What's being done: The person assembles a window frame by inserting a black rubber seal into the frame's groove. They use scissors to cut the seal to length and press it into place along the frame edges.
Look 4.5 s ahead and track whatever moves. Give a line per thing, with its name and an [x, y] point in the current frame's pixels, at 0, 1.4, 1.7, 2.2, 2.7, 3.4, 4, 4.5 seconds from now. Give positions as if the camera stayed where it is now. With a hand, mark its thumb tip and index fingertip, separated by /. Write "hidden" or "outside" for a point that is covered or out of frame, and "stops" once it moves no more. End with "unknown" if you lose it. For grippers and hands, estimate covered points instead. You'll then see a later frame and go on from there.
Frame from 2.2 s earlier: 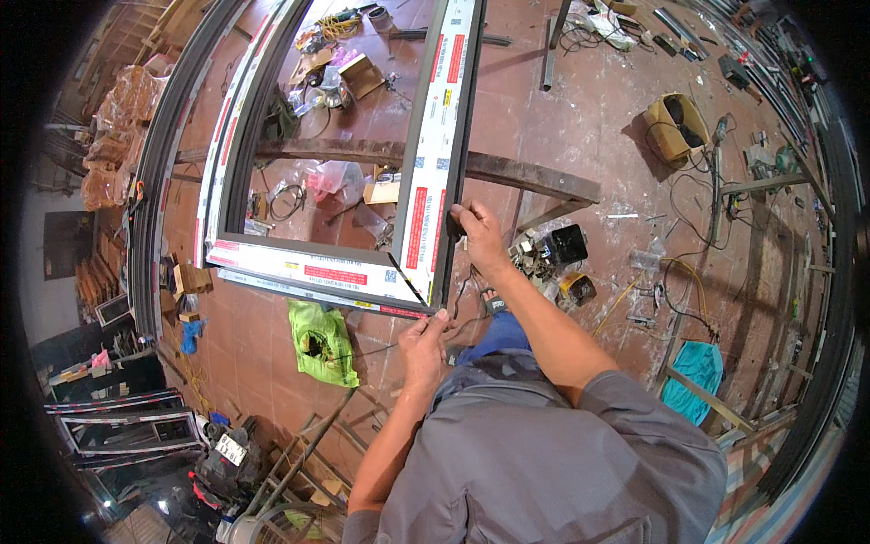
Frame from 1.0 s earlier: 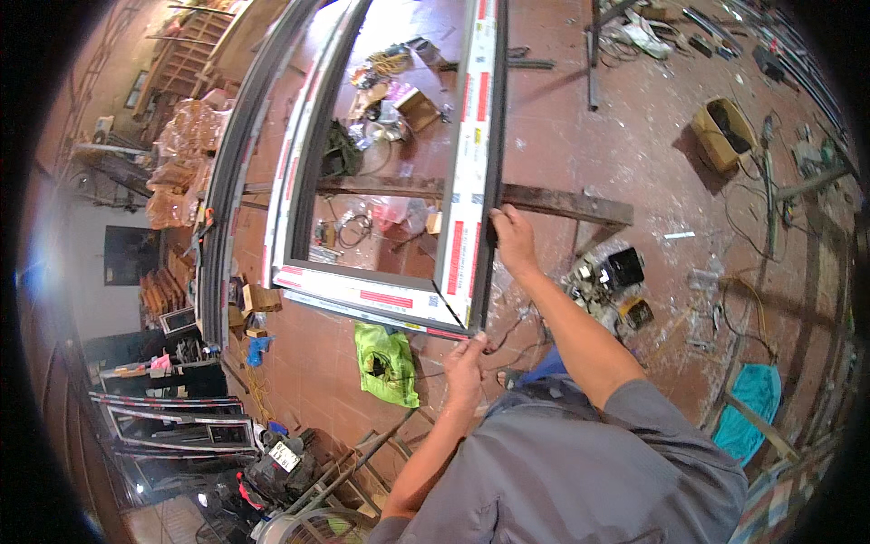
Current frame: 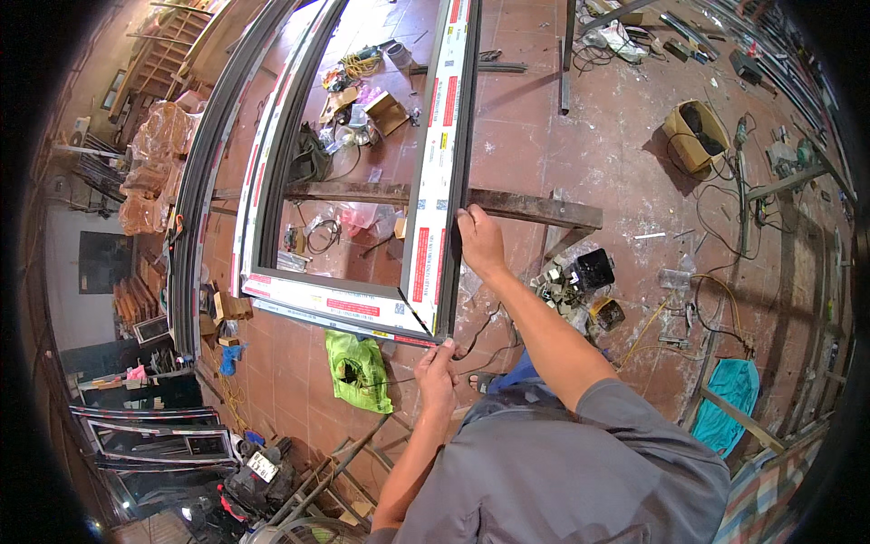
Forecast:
black rubber seal: [464, 177] [479, 99] [478, 92] [471, 85] [472, 94] stops
right hand: [462, 210]/[467, 222] [480, 54]/[482, 65] [483, 44]/[485, 52] [479, 91]/[480, 99] [463, 184]/[475, 163] [461, 183]/[473, 188] stops

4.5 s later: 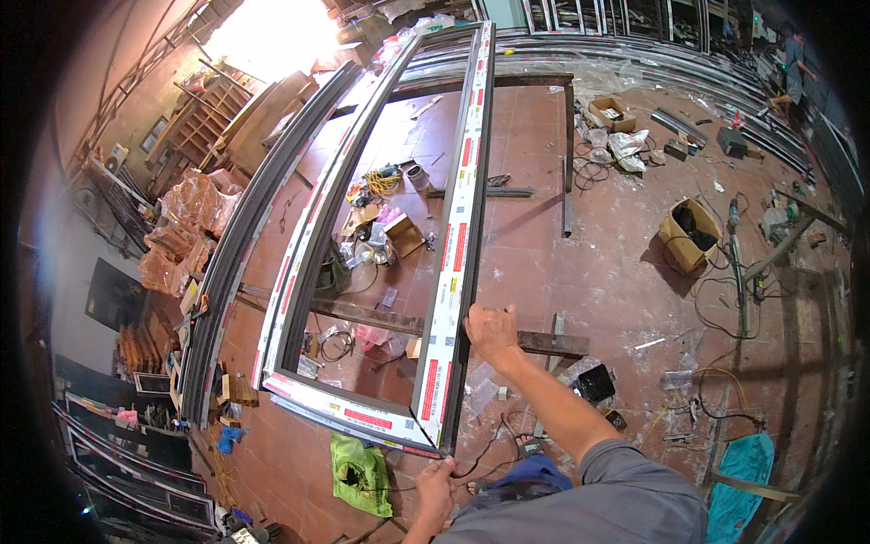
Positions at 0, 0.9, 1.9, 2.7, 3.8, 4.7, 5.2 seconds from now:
black rubber seal: [478, 242] [471, 304] [470, 303] [474, 308] [473, 315] [474, 313] [473, 297]
right hand: [468, 319]/[477, 321] [471, 312]/[483, 320] [472, 320]/[486, 327] [461, 446]/[458, 446] [458, 442]/[459, 445] [462, 423]/[469, 427] [469, 330]/[481, 333]

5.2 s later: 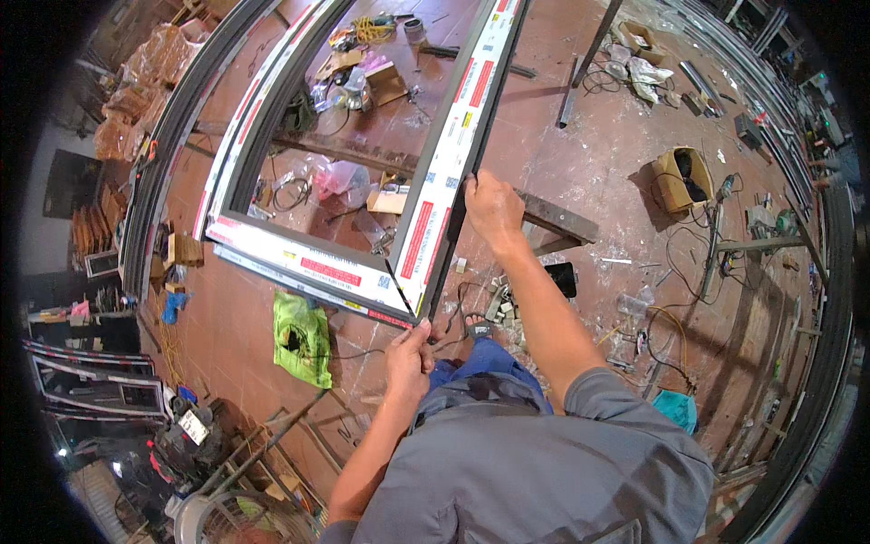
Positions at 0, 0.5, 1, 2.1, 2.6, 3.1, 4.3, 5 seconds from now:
black rubber seal: [483, 143] [493, 122] [492, 123] [490, 124] [497, 101] [499, 79] [501, 72] [503, 85]
left hand: [424, 322]/[433, 332] [428, 322]/[438, 330] [428, 321]/[441, 329] [433, 322]/[444, 326] [439, 322]/[445, 326] [431, 307]/[443, 323] [443, 318]/[450, 323] [448, 317]/[453, 325]
right hand: [469, 179]/[480, 187] [461, 233]/[464, 245] [458, 241]/[460, 253] [486, 141]/[481, 149] [499, 109]/[504, 117] [502, 109]/[508, 118] [501, 102]/[512, 105] [506, 103]/[495, 110]

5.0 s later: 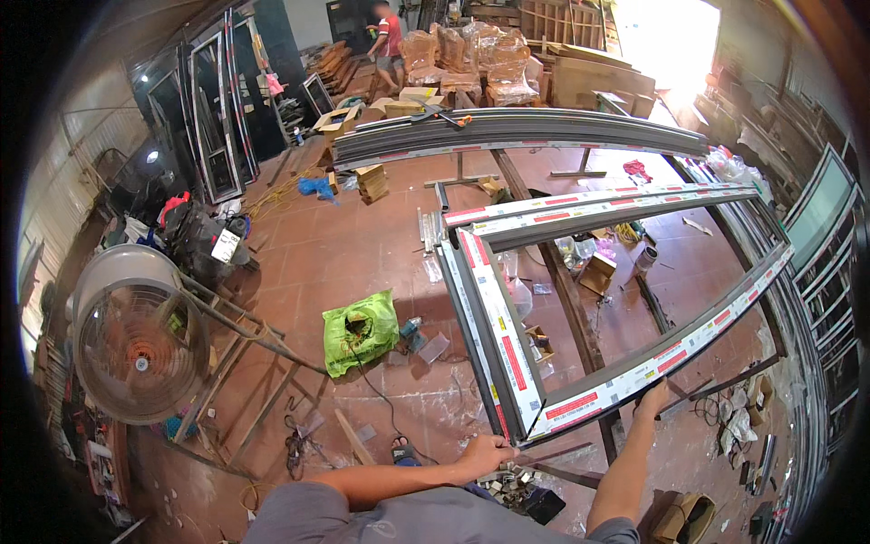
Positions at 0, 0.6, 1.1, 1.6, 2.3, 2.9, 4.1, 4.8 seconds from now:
black rubber seal: [681, 369] [689, 362] [688, 364] [686, 363] [682, 370] [682, 369] [676, 366] [655, 383]
right hand: [665, 376]/[655, 372] [582, 423]/[573, 420] [531, 441]/[529, 438] [522, 444]/[521, 444] [524, 443]/[519, 449] [544, 435]/[537, 440] [676, 365]/[665, 367] [688, 362]/[675, 364]

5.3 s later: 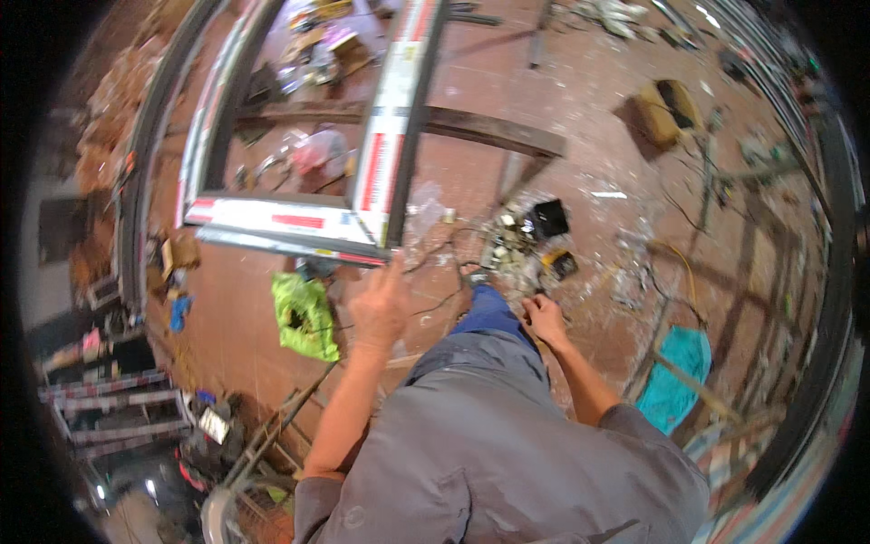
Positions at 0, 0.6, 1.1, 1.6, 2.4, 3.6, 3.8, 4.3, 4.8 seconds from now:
black rubber seal: [430, 75] [440, 70] [445, 44] [436, 12] outside outside outside outside outside
left hand: [400, 282]/[397, 253] [419, 260]/[396, 221] [415, 218]/[386, 181] [422, 146]/[402, 158] [461, 14]/[426, 8] outside outside outside outside
right hand: [526, 300]/[528, 307] [579, 361]/[575, 366] [647, 335]/[643, 342] [734, 255]/[730, 260] [713, 121]/[710, 126] outside outside outside outside

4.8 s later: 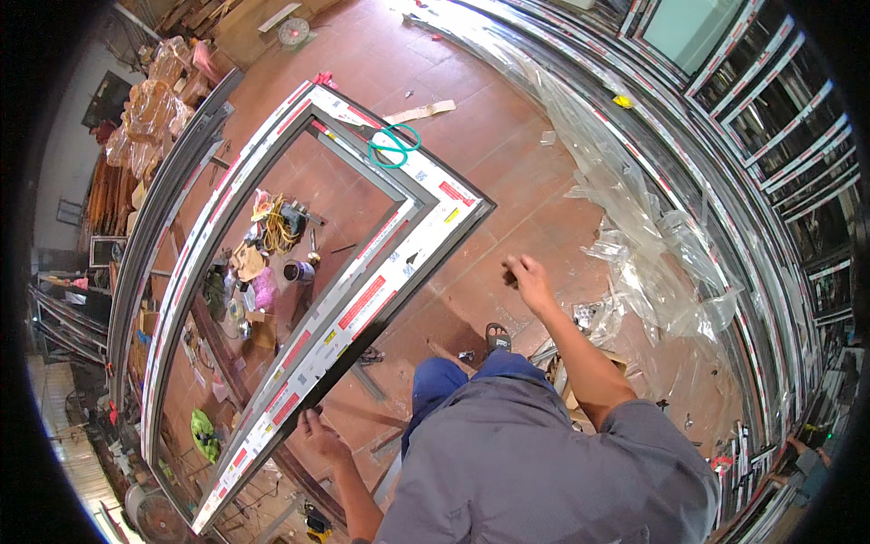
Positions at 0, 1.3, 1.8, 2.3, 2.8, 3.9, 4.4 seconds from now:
black rubber seal: [347, 364] [398, 353] [384, 364] [381, 362] [326, 397] [336, 379] [328, 371]
left hand: [312, 414]/[309, 409] [287, 461]/[292, 466] [287, 462]/[287, 474] [280, 454]/[281, 462] [284, 451]/[294, 457] [361, 372]/[375, 365] [404, 323]/[413, 324]
right hand: [510, 260]/[505, 269] [457, 182]/[455, 198] [457, 180]/[451, 194] [451, 178]/[446, 201] [499, 213]/[504, 229] [496, 219]/[502, 235] [493, 225]/[498, 240]

